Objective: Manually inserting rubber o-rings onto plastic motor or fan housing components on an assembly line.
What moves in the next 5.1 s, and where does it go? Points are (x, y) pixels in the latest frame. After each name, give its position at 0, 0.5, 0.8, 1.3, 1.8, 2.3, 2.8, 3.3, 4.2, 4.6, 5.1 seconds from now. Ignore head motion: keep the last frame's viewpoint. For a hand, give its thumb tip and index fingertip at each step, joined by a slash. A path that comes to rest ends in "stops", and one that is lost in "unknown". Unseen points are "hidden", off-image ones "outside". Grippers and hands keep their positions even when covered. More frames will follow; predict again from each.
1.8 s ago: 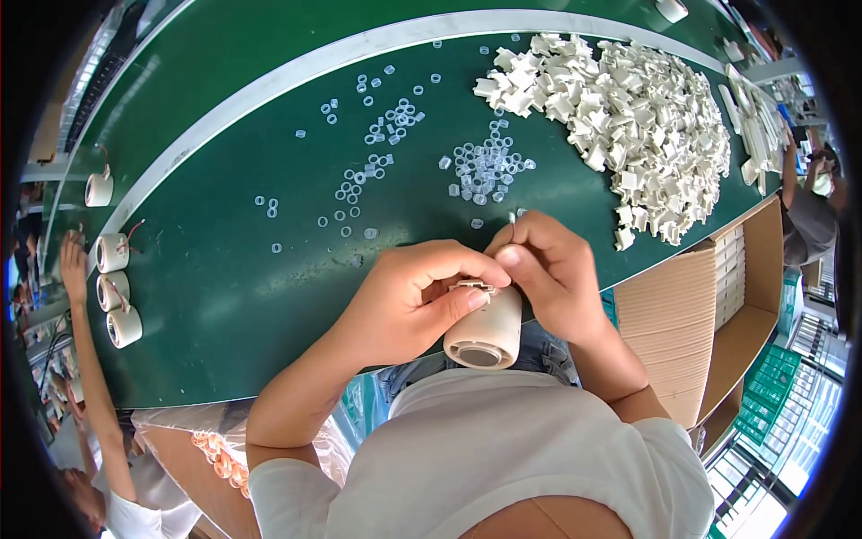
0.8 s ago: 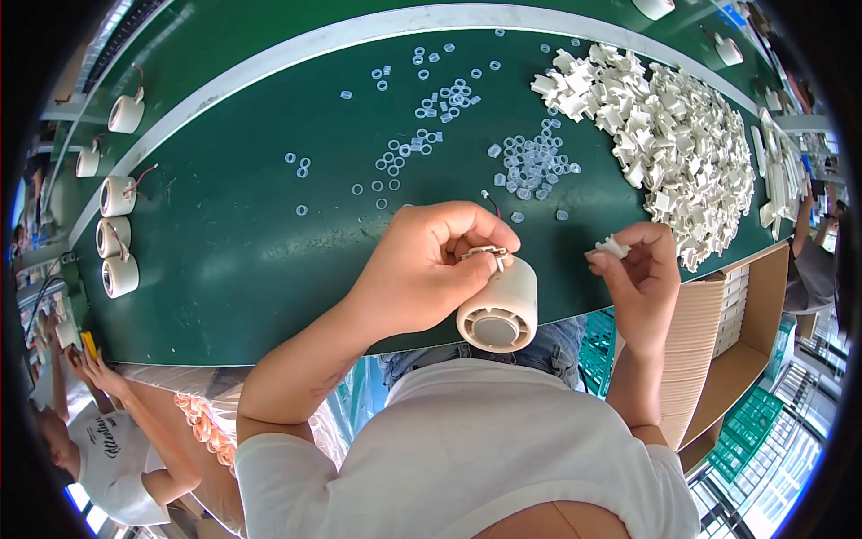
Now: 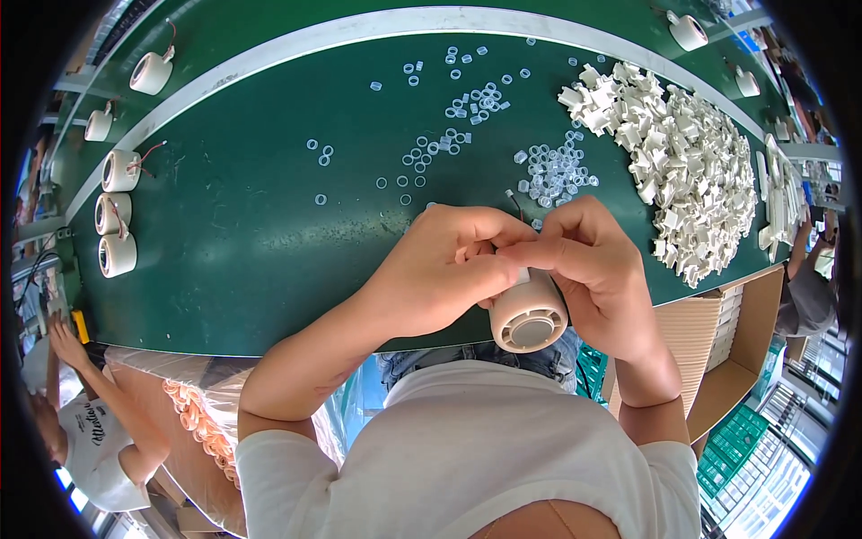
white cylindrical fan housing: (527, 311) (556, 299) (551, 304) (471, 156) (511, 209) outside outside stops
white cylindrical fan housing: (151, 73) (151, 73) (151, 73) (151, 73) (151, 73) (151, 73) (235, 14) (521, 267) (517, 316) (523, 324) (516, 316)
small white plastic cover: (519, 274) (511, 292) (508, 295) (523, 220) hidden hidden hidden hidden hidden hidden hidden
clear rubber o-ring: hidden hidden (575, 136) (546, 241) hidden hidden hidden hidden hidden hidden hidden
left hand: (505, 277)/(532, 255) (511, 301)/(513, 292) (498, 302)/(508, 288) (498, 238)/(504, 178) (505, 253)/(516, 222) outside (243, 34)/(230, 13) (503, 291)/(538, 226) (529, 278)/(529, 257) (532, 297)/(547, 277) (513, 279)/(534, 265)
right hand: (543, 264)/(523, 259) (596, 142)/(590, 125) (591, 144)/(588, 135) (554, 239)/(569, 230) (517, 243)/(527, 219) (540, 285)/(549, 279) (527, 283)/(526, 281) (550, 250)/(547, 223) (555, 260)/(559, 260) (548, 243)/(556, 232) (642, 250)/(656, 242)

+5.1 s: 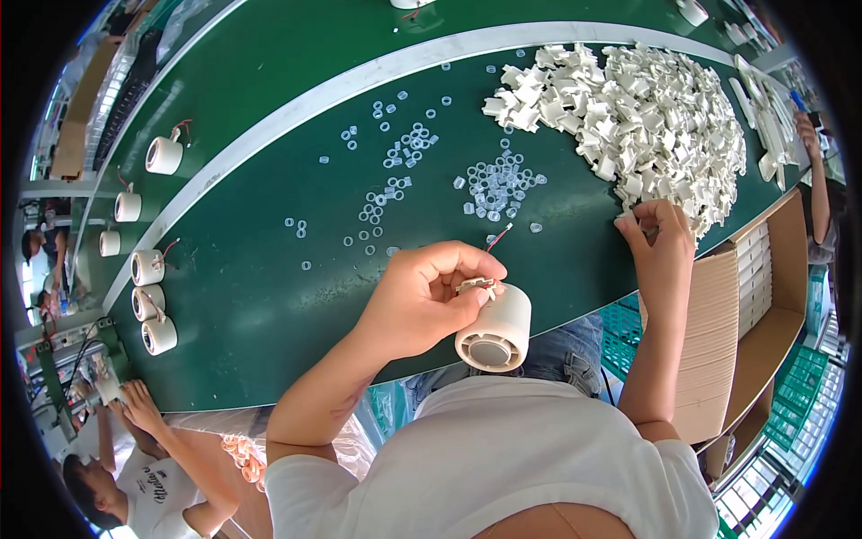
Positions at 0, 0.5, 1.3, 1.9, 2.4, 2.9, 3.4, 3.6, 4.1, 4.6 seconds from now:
white cylindrical fan housing: (494, 329) (467, 323) (463, 323) (513, 321) (335, 191) (385, 200) outside (373, 3) outside outside
white cylindrical fan housing: (163, 155) (163, 155) (163, 155) (163, 155) (163, 155) (163, 155) (163, 155) (163, 155) (285, 72) (506, 293)
small white plastic cover: (626, 220) (600, 229) (475, 283) (486, 315) (420, 227) hidden hidden hidden hidden hidden
clear rubber o-ring: hidden hidden hidden (443, 139) (504, 203) hidden hidden hidden hidden hidden
left hand: (480, 296)/(496, 278) (468, 285)/(482, 267) (464, 282)/(485, 258) (478, 324)/(493, 301) (423, 252)/(430, 210) (429, 261)/(411, 197) (398, 36)/(404, 50) (366, 26)/(356, 31) (322, 86)/(274, 62) (516, 298)/(508, 248)
right hand: (626, 228)/(639, 215) (597, 245)/(606, 221) (492, 272)/(472, 274) (462, 133)/(453, 126) (506, 207)/(510, 194) (457, 252)/(458, 235) (526, 279)/(529, 267) (519, 285)/(518, 278) (513, 283)/(506, 275) (521, 244)/(517, 230)

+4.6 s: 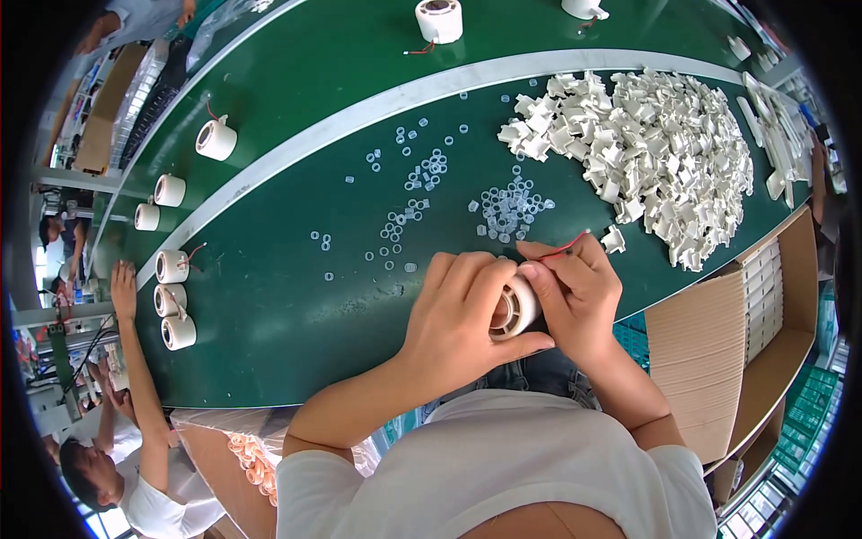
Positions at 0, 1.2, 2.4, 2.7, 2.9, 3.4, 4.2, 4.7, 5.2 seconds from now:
white cylindrical fan housing: (509, 306) (500, 335) (472, 315) (458, 313) (457, 309) (509, 315) (371, 227) (532, 182) outside
white cylindrical fan housing: (215, 139) (215, 139) (215, 139) (215, 139) (215, 139) (215, 139) (215, 139) (215, 139) (380, 46)
small white plastic cover: (613, 240) (613, 240) (507, 277) (491, 291) (488, 280) (494, 308) hidden hidden hidden
left hand: (522, 315)/(516, 266) (507, 309)/(519, 293) (484, 289)/(506, 272) (480, 290)/(501, 272) (484, 294)/(492, 273) (488, 313)/(495, 296) (456, 265)/(449, 228) (478, 251)/(478, 227) (399, 67)/(372, 39)
right hand: (529, 264)/(526, 251) (520, 270)/(520, 270) (513, 286)/(506, 269) (509, 282)/(490, 284) (512, 262)/(488, 264) (485, 130)/(477, 123) (478, 269)/(479, 243) (507, 237)/(498, 154) (532, 23)/outside

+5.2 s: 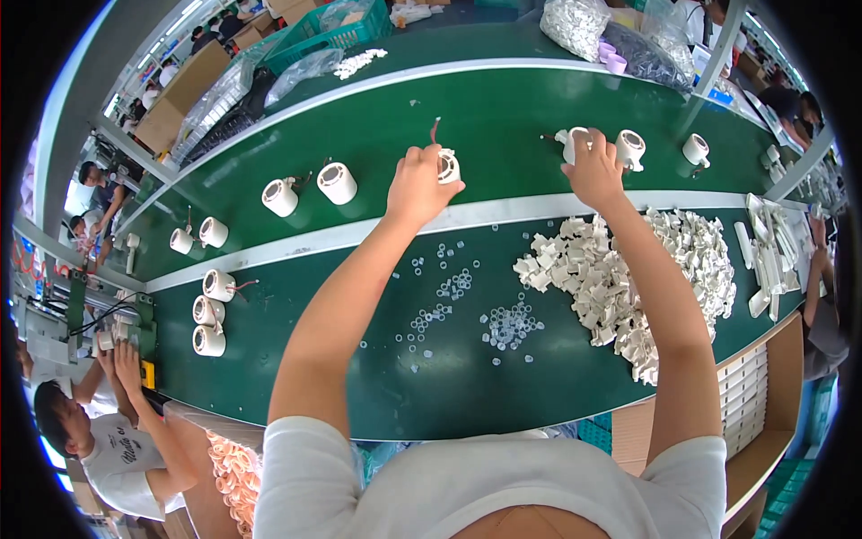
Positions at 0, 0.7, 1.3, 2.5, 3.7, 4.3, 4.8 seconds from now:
white cylindrical fan housing: (576, 146) (645, 154) stops
white cylindrical fan housing: (444, 167) (475, 391) (467, 379) (470, 379) (410, 297) (451, 313) (536, 145)
white cylindrical fan housing: (279, 197) (279, 197) (279, 197) (279, 197) (279, 197) (279, 197) (315, 185)
small white plastic cover: hidden hidden hidden (484, 360) (465, 338) hidden hidden
left hand: (455, 186)/(439, 155) (478, 373)/(475, 353) (486, 371)/(490, 358) (473, 368)/(491, 355) (454, 340)/(457, 321) (470, 348)/(468, 328) (450, 160)/(426, 142)
right hand: (567, 161)/(578, 138) (499, 350)/(499, 350) (502, 342)/(499, 347) (498, 360)/(491, 351) (501, 303)/(503, 300) (480, 350)/(481, 320) (547, 165)/(563, 128)

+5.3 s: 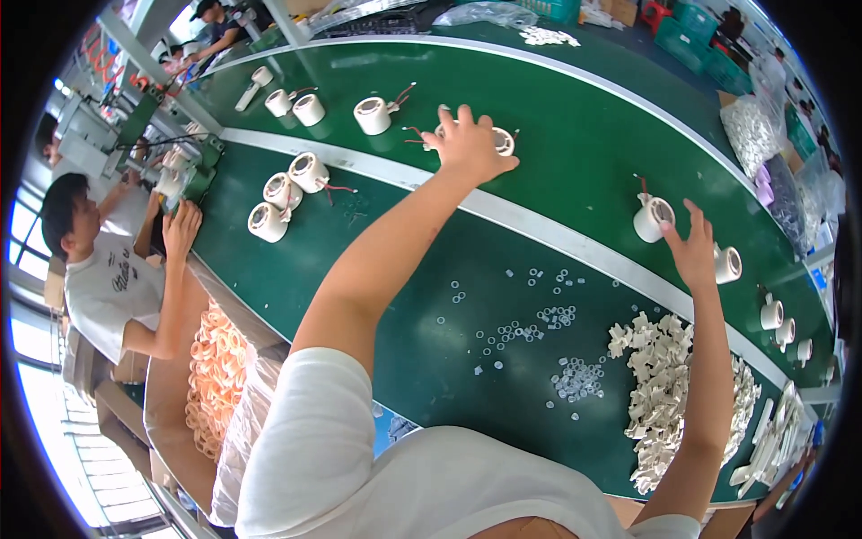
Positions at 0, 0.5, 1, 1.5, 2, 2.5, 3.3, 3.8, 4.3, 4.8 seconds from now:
white cylindrical fan housing: (653, 220) (510, 200) (354, 232) stops
white cylindrical fan housing: (498, 143) (387, 209) (320, 232) stops
white cylindrical fan housing: (442, 137) (342, 187) (314, 207) (288, 228) stops
white cylindrical fan housing: (373, 115) (373, 115) (387, 118) (362, 168) (319, 188) stops
white cylindrical fan housing: (308, 109) (308, 109) (308, 109) (308, 109) (353, 119) (375, 150) (357, 182) stops
white cylindrical fan housing: (279, 102) (279, 102) (279, 102) (279, 102) (279, 102) (279, 102) (329, 104) (417, 182) (504, 441) (522, 453)
left hand: (516, 163)/(485, 133) (404, 218)/(386, 189) (392, 137)/(379, 108) (371, 175)/(380, 153) (361, 120)/(360, 109) (384, 160)/(386, 140) (332, 108)/(324, 86) (424, 204)/(420, 165) (511, 431)/(520, 401) (525, 424)/(531, 409)
right hand: (670, 231)/(691, 211) (515, 221)/(520, 182) (402, 322)/(384, 286) (565, 456)/(569, 443) (557, 456)/(561, 441) (554, 458)/(559, 444) (552, 460)/(556, 447) (547, 437)/(549, 420) (535, 409)/(536, 400) (549, 416)/(547, 417)

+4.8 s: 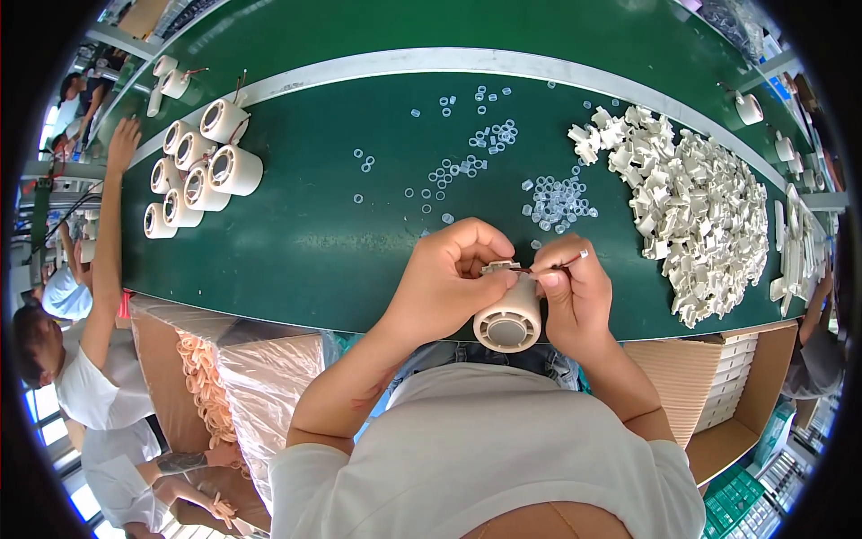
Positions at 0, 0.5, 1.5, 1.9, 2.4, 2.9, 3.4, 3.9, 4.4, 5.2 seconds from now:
white cylindrical fan housing: (508, 314) (514, 312) (515, 307) (521, 307) (536, 302) (544, 297) (484, 217) (533, 234) (519, 7) (554, 10)
white cylindrical fan housing: (175, 84) (175, 84) (175, 84) (175, 84) (175, 84) (175, 84) (175, 84) (175, 84) (175, 84) (271, 41)
small white plastic cover: hidden hidden (551, 267) (514, 269) (505, 283) (511, 300) (520, 276) hidden hidden hidden
left hand: (512, 282)/(512, 260) (507, 291)/(523, 275) (496, 276)/(515, 261) (500, 277)/(521, 260) (500, 299)/(510, 285) (492, 306)/(499, 291) (501, 289)/(494, 229) (514, 280)/(520, 248) (491, 20)/(473, 27) (263, 56)/(265, 23)
right hand: (536, 258)/(534, 261) (579, 161)/(595, 154) (552, 269)/(554, 248) (537, 270)/(528, 260) (596, 200)/(578, 184) (613, 181)/(612, 170) (529, 285)/(536, 270) (516, 292)/(534, 272) (571, 301)/(581, 303) (578, 295)/(584, 288)

